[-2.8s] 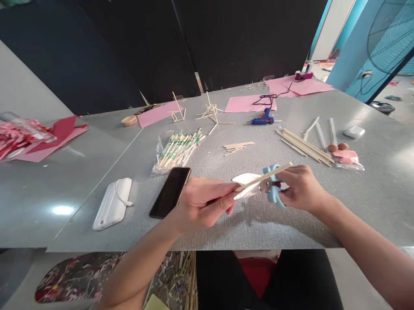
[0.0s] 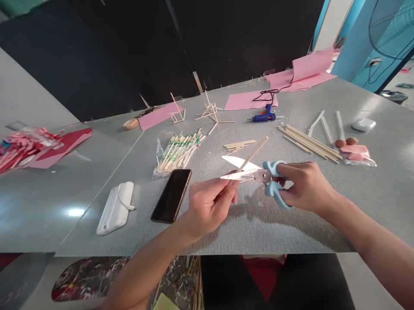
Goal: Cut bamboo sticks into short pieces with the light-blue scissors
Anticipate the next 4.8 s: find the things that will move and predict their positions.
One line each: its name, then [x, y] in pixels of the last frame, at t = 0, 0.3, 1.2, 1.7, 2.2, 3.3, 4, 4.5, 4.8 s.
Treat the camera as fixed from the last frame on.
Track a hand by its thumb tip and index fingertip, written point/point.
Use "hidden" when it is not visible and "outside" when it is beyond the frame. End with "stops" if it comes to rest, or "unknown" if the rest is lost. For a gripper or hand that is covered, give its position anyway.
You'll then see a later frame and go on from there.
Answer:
bamboo stick: [241, 169] [237, 168] [238, 165] [238, 166] [239, 168] [239, 171] [241, 186] [238, 180] [234, 182]
left hand: [236, 181]/[234, 203] [236, 180]/[234, 205] [235, 179]/[231, 203] [236, 179]/[231, 203] [227, 177]/[231, 188] [232, 184]/[233, 197] [235, 195]/[246, 196] [232, 188]/[238, 185] [228, 190]/[237, 188]
right hand: [269, 182]/[281, 187] [269, 183]/[280, 187] [270, 180]/[280, 186] [271, 180]/[281, 186] [269, 183]/[284, 190] [270, 183]/[286, 190] [274, 185]/[286, 191] [276, 182]/[287, 191] [278, 181]/[290, 191]

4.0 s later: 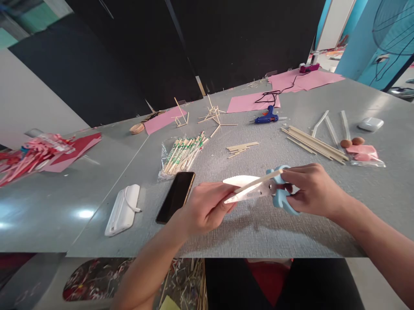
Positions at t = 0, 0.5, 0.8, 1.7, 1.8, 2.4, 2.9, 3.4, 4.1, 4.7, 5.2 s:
light-blue scissors: [268, 186] [266, 183] [266, 183] [267, 178] [267, 178] [269, 184] [268, 180] [268, 184] [266, 166] [256, 200] [253, 196]
bamboo stick: [243, 189] [240, 182] [236, 185] [235, 176] [236, 177] [237, 192] [234, 180] [234, 190] [209, 168] [233, 194] [257, 199]
left hand: [236, 198]/[248, 199] [233, 190]/[240, 188] [230, 193]/[239, 191] [229, 187]/[238, 188] [229, 189]/[237, 191] [232, 206]/[251, 218] [233, 194]/[240, 191] [230, 203]/[234, 223] [205, 173]/[207, 195] [247, 189]/[250, 196] [258, 201]/[259, 202]
right hand: [277, 187]/[289, 194] [279, 184]/[290, 193] [281, 183]/[293, 193] [283, 178]/[294, 187] [282, 178]/[295, 187] [284, 182]/[299, 190] [283, 180]/[298, 188] [281, 182]/[296, 191] [274, 175]/[289, 181] [270, 203]/[272, 205] [260, 183]/[287, 209]

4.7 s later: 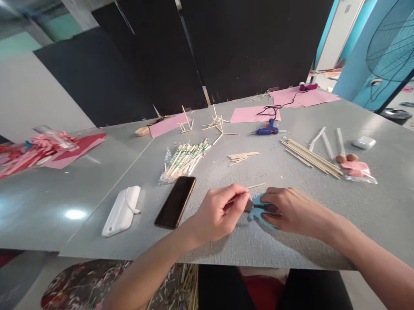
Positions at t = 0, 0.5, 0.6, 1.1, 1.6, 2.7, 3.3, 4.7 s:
bamboo stick: [233, 200] [250, 205] [250, 207] [244, 221] [214, 196] [222, 204] [227, 204] [206, 183]
left hand: [246, 196]/[249, 203] [256, 208]/[257, 210] [257, 212]/[259, 214] [257, 224]/[261, 234] [239, 196]/[231, 209] [243, 204]/[254, 203] [244, 205]/[252, 209] [214, 156]/[220, 162]
right hand: [267, 212]/[270, 214] [258, 191]/[283, 218] [257, 192]/[285, 217] [270, 190]/[304, 218] [283, 159]/[282, 176] [253, 198]/[271, 216] [255, 203]/[264, 217] [274, 165]/[269, 169]

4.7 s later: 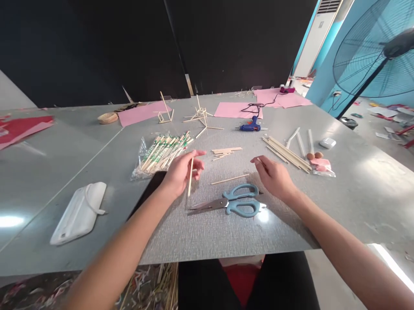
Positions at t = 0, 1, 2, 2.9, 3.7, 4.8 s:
bamboo stick: [190, 177] [192, 170] [232, 177] stops
short bamboo piece: hidden hidden hidden [213, 151] [231, 163] [227, 166]
left hand: [197, 150]/[204, 157] [207, 165]/[207, 169] [218, 158]/[217, 158] [210, 157]/[211, 159] [234, 167]/[231, 169] [227, 167]/[224, 167]
right hand: [256, 161]/[252, 164] [246, 151]/[241, 151] [247, 152]/[242, 150] [237, 162]/[231, 162] [238, 150]/[233, 158] [253, 152]/[250, 150]

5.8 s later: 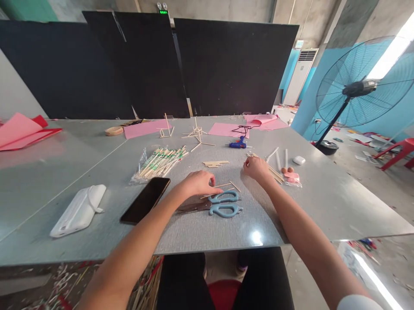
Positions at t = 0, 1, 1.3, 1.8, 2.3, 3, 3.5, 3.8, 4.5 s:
short bamboo piece: hidden [217, 180] [217, 180] [218, 176] [218, 176] [218, 176] [216, 175] [221, 166] [220, 171]
plain bamboo stick: hidden hidden hidden [261, 171] [252, 181] [265, 170] [224, 161] [223, 171] [222, 172]
left hand: [222, 192]/[212, 189] [207, 186]/[208, 187] [207, 185]/[207, 187] [208, 181]/[208, 182] [207, 181]/[208, 182] [208, 183]/[209, 184] [220, 172]/[219, 174] [226, 173]/[224, 175] [220, 178]/[217, 182]
right hand: [246, 164]/[246, 165] [265, 167]/[264, 165] [266, 167]/[265, 165] [264, 168]/[263, 167] [248, 179]/[250, 179] [260, 163]/[262, 162] [232, 151]/[228, 160] [219, 169]/[222, 172] [219, 171]/[222, 174]

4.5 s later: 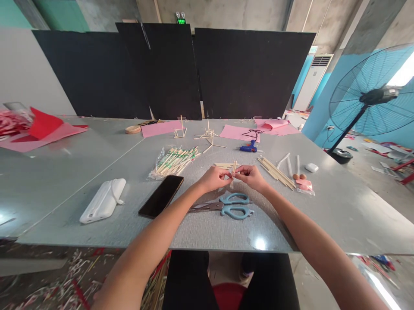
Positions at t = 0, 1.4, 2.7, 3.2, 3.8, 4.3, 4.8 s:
short bamboo piece: [232, 173] [233, 172] [231, 172] [228, 168] [224, 165] [224, 170] [222, 173]
plain bamboo stick: [234, 174] [234, 171] [233, 170] [233, 169] [240, 167] [239, 169] [247, 178]
left hand: [232, 180]/[229, 183] [236, 178]/[231, 184] [231, 176]/[229, 180] [223, 169]/[224, 172] [220, 166]/[220, 169] [221, 173]/[220, 175] [218, 174]/[216, 177]
right hand: [232, 173]/[233, 176] [232, 170]/[230, 171] [234, 166]/[232, 170] [231, 170]/[228, 175] [240, 160]/[242, 172] [232, 168]/[235, 161] [242, 169]/[246, 171]

